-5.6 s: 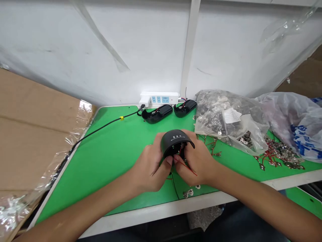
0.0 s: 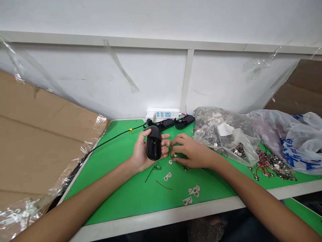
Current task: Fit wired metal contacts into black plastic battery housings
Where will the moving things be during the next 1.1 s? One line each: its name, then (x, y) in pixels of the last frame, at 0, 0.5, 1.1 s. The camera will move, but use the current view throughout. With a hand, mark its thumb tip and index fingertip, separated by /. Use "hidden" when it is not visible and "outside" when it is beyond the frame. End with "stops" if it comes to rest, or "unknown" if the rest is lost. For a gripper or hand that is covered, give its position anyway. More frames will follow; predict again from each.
left hand: (152, 130)/(168, 136) (151, 132)/(173, 134) (164, 137)/(174, 139)
right hand: (174, 161)/(172, 159) (177, 156)/(176, 158) (176, 154)/(173, 152)

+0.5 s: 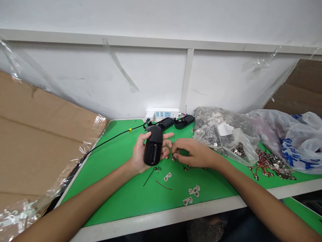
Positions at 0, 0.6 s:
black plastic battery housing: (153, 145) (159, 144)
left hand: (151, 132)/(173, 134) (164, 137)/(173, 139)

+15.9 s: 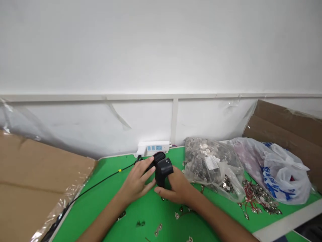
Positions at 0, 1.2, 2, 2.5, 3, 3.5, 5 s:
black plastic battery housing: (163, 171) (154, 176) (158, 174) (157, 176) (159, 177) (159, 177) (159, 181)
small metal battery contact: hidden (166, 203) (166, 189) (161, 191) (161, 192) (162, 191) hidden
left hand: (152, 177)/(156, 169) (151, 178)/(155, 161) (152, 178)/(161, 161) (151, 178)/(161, 161) (156, 177)/(165, 164) (156, 177)/(165, 164) (158, 185)/(161, 165)
right hand: (154, 192)/(157, 178) (165, 208)/(160, 191) (171, 187)/(169, 188) (162, 193)/(163, 190) (162, 192)/(162, 191) (163, 191)/(163, 191) (159, 196)/(161, 182)

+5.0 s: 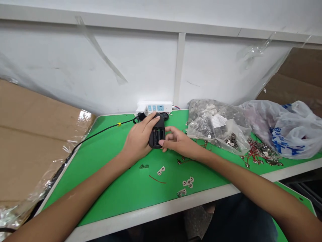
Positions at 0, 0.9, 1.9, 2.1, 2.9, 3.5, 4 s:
black plastic battery housing: (157, 132) (161, 120) (163, 122) (163, 122) (164, 124) stops
left hand: (156, 137)/(160, 117) (148, 130)/(153, 114) (159, 144)/(161, 139) (160, 145)/(162, 140) (160, 145)/(164, 140) (163, 146)/(162, 138) (163, 148)/(162, 139)
right hand: (157, 142)/(160, 134) (161, 138)/(166, 129) (166, 146)/(163, 132) (167, 145)/(165, 135) (167, 144)/(166, 137) stops

